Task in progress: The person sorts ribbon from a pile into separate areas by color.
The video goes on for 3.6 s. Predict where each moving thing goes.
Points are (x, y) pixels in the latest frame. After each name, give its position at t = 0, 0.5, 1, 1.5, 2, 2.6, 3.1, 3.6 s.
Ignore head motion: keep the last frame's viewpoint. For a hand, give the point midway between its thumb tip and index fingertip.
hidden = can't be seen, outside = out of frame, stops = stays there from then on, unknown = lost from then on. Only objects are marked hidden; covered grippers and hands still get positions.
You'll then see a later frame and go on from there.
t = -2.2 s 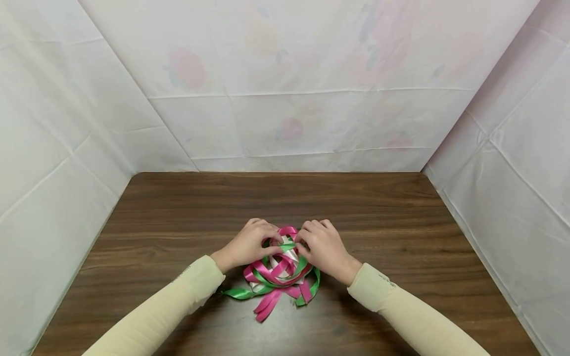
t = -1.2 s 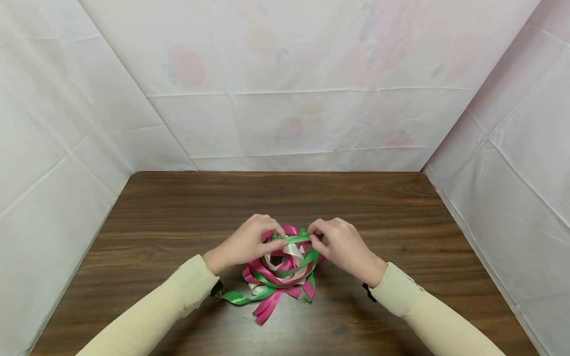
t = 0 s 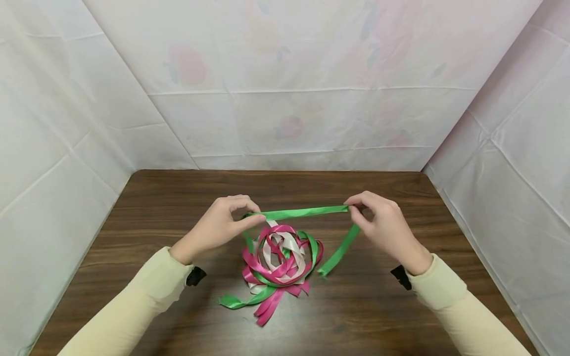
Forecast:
green satin ribbon: (306, 212) (308, 208) (307, 206) (305, 207) (301, 206) (297, 207) (296, 202) (295, 192)
left hand: (255, 222) (242, 220) (230, 218) (221, 219) (210, 213) (198, 210) (192, 205) (191, 191)
right hand: (343, 209) (355, 204) (361, 200) (365, 200) (369, 202) (375, 206) (385, 200) (389, 190)

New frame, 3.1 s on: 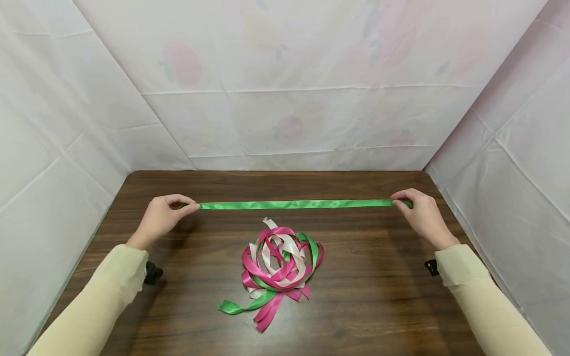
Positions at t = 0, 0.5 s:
left hand: (189, 207) (188, 193)

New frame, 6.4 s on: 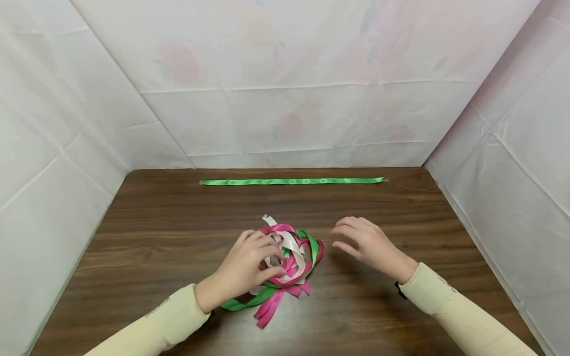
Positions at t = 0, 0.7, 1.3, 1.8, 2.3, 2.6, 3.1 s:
green satin ribbon: (281, 287) (286, 285) (294, 280) (301, 269) (303, 255) (306, 250) (311, 240)
left hand: (276, 271) (283, 290) (284, 291) (282, 283) (276, 263) (272, 256) (257, 240)
right hand: (324, 241) (304, 269) (307, 271) (313, 269) (317, 261) (320, 257) (333, 245)

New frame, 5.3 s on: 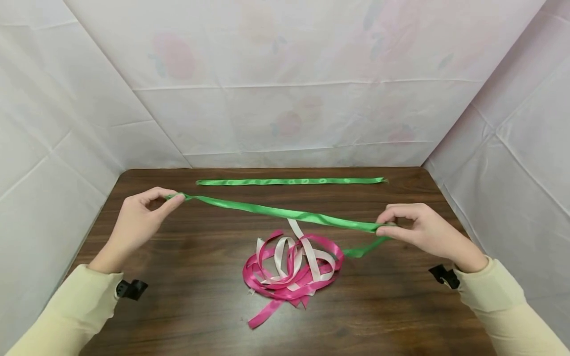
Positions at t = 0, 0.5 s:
right hand: (373, 234) (378, 222)

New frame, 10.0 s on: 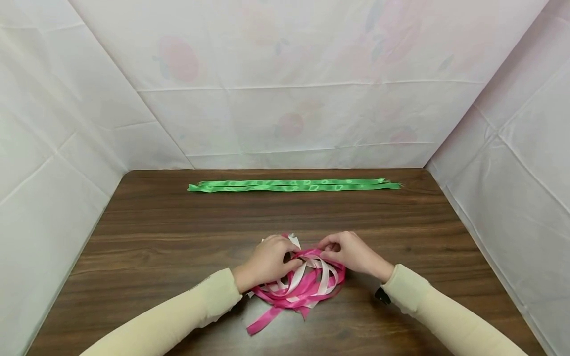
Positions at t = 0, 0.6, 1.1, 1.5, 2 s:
pink satin ribbon: (311, 253) (311, 255) (313, 254) (315, 243) (317, 229)
left hand: (295, 260) (297, 263) (297, 256) (290, 247) (274, 236)
right hand: (312, 254) (311, 259) (314, 260) (326, 251) (342, 234)

